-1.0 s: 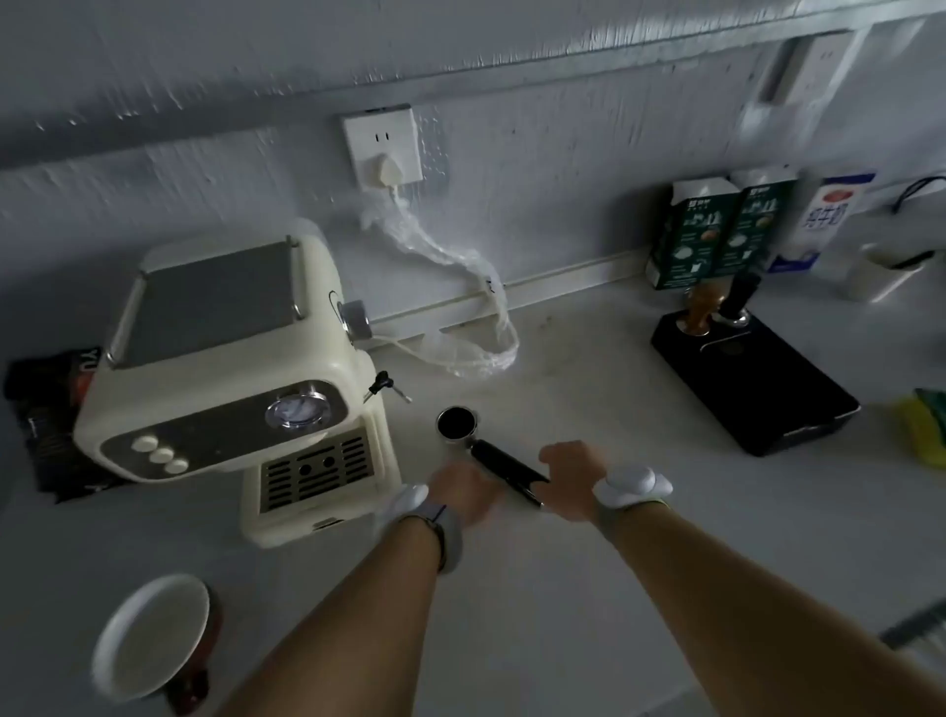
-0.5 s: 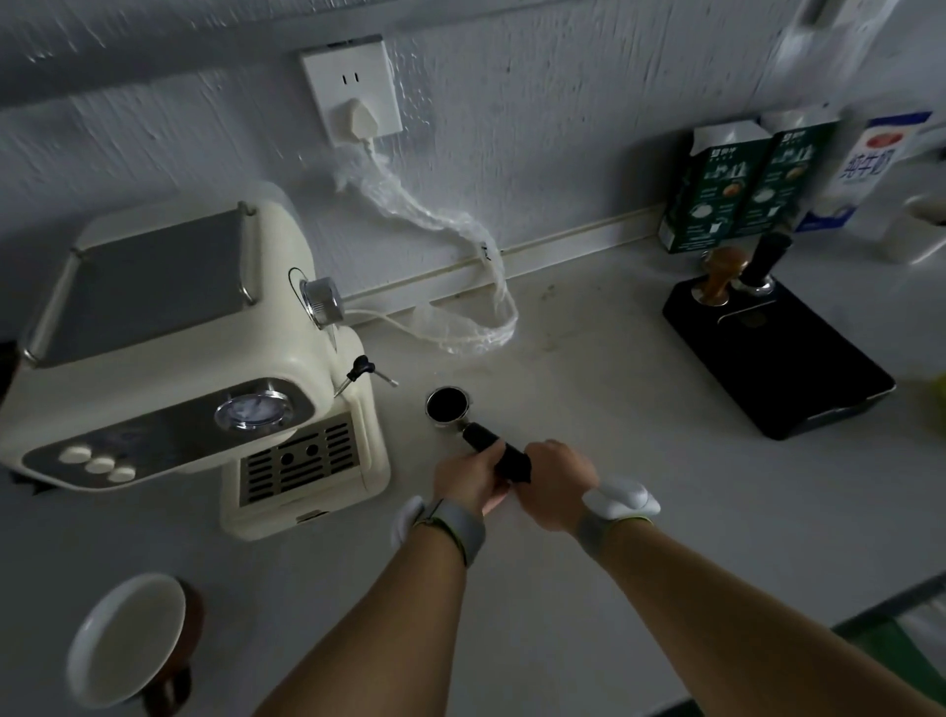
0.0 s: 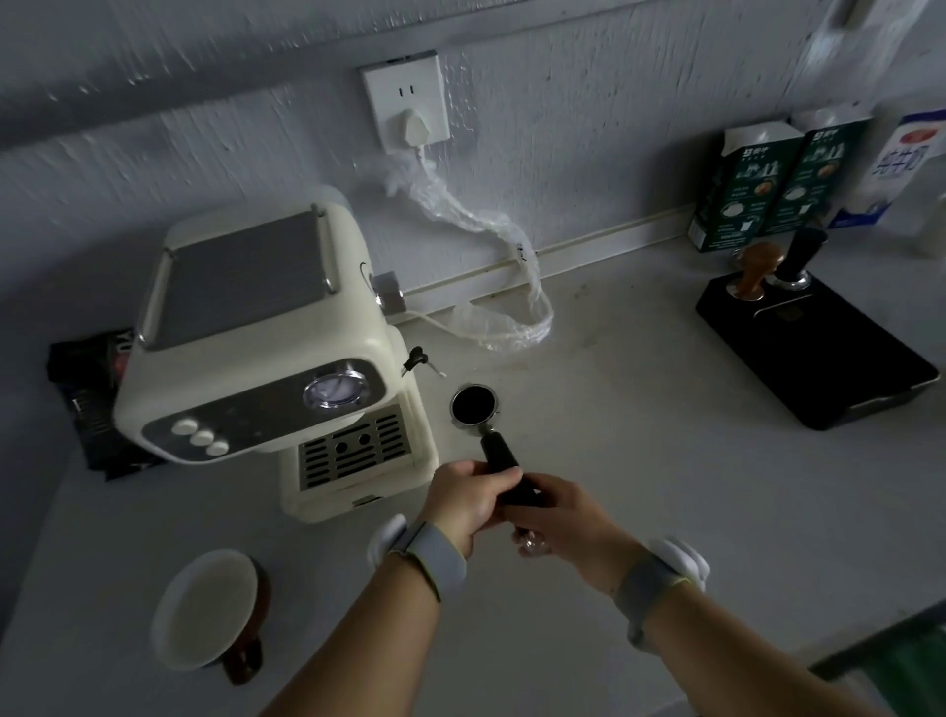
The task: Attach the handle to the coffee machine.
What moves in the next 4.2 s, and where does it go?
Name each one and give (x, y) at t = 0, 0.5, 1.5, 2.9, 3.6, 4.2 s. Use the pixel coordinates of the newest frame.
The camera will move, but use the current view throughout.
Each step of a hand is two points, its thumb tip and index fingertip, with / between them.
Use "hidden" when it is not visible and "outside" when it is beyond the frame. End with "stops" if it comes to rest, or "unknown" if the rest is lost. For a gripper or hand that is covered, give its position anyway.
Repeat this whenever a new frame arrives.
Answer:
black-handled portafilter: (500, 455) (369, 524) (279, 515) (271, 503) (295, 501) (311, 497)
left hand: (520, 474)/(512, 478) (390, 550)/(388, 546) (299, 358)/(324, 286) (307, 347)/(316, 264) (338, 358)/(344, 311) (336, 357)/(348, 307)
right hand: (503, 511)/(498, 496) (351, 602)/(357, 554) (259, 514)/(269, 501) (250, 480)/(262, 457) (310, 460)/(281, 504) (321, 459)/(289, 503)

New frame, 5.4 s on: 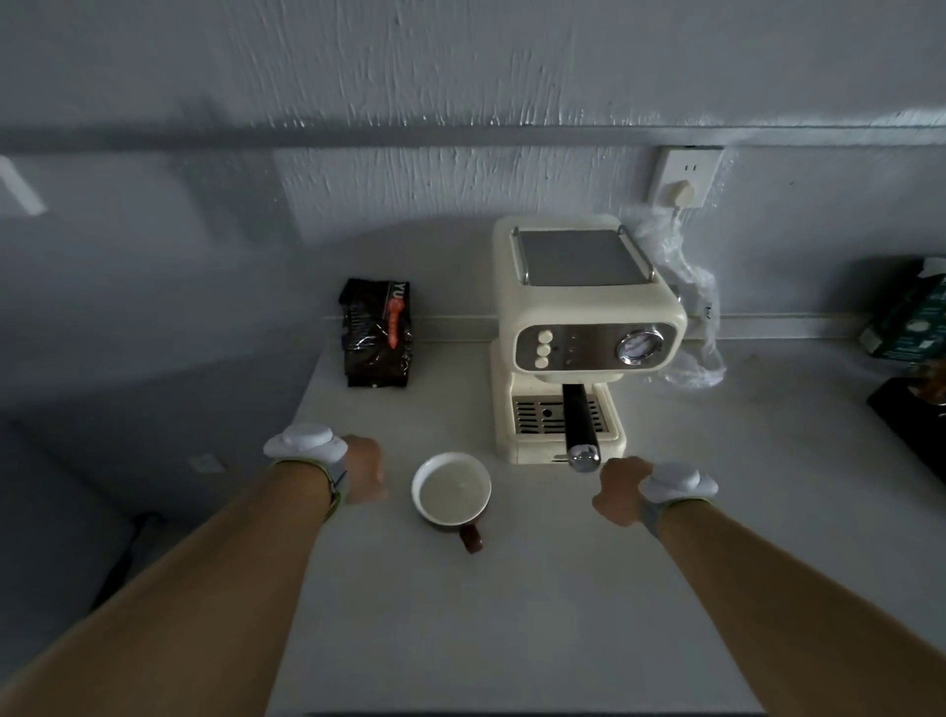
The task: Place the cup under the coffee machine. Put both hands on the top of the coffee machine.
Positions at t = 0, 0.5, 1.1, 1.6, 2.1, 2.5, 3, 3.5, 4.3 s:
brown cup with white interior: (452, 492) (452, 492) (519, 475) (580, 405) (566, 398) stops
left hand: (385, 486)/(362, 496) (440, 531)/(437, 534) (504, 502)/(512, 494) (556, 426)/(560, 418) (544, 405)/(553, 403) (527, 408)/(533, 410) (471, 430)/(462, 437) (515, 282)/(519, 269) (556, 363)/(554, 291)
right hand: (607, 503)/(612, 503) (487, 533)/(482, 542) (543, 526)/(532, 536) (591, 448)/(581, 467) (576, 429)/(569, 439) (610, 439)/(600, 446) (692, 417)/(692, 423) (657, 247)/(665, 264) (592, 318)/(595, 280)

